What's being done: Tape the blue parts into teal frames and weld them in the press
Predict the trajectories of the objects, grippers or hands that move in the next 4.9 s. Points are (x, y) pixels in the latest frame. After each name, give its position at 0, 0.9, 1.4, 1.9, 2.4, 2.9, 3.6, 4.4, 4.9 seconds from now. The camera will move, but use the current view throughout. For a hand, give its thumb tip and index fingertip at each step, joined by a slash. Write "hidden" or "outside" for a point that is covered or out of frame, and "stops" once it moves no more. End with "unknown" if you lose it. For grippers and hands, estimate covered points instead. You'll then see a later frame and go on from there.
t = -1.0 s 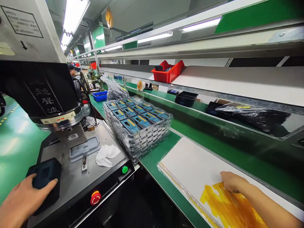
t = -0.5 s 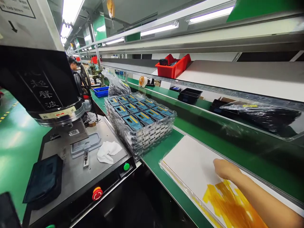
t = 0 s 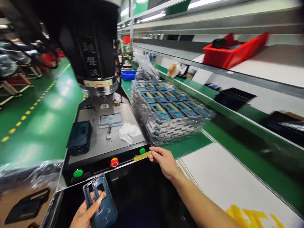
teal plastic frame: (100, 202) (108, 194) (106, 191) (105, 190) (103, 183) (114, 124) (107, 117) stops
yellow translucent strip: (143, 156) (101, 185) (101, 187) (100, 188) (102, 188) (114, 128) (106, 120) stops
left hand: (103, 196)/(101, 191) (99, 183)/(109, 177) (101, 182)/(110, 178) (99, 183)/(109, 178) (98, 184)/(107, 174) (63, 196)/(57, 196) (62, 196)/(63, 198) (63, 196)/(63, 198) unknown
right hand: (151, 151)/(149, 148) (118, 198)/(106, 194) (113, 204)/(105, 199) (109, 208)/(104, 205) (115, 201)/(110, 173) (123, 132)/(119, 121) (115, 120)/(112, 117) (109, 123)/(110, 121) (125, 139)/(124, 133)

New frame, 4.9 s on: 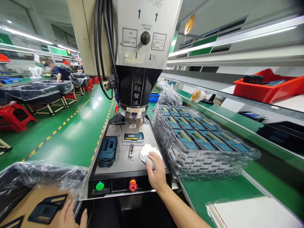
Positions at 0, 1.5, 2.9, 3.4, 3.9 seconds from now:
teal plastic frame: (133, 136) (133, 136) (130, 136) (124, 164) outside
yellow translucent strip: (131, 139) hidden (127, 138) (123, 167) hidden
right hand: (148, 161)/(147, 156) (149, 167)/(151, 155) (133, 138)/(133, 139) (134, 171)/(131, 170) (135, 227)/outside

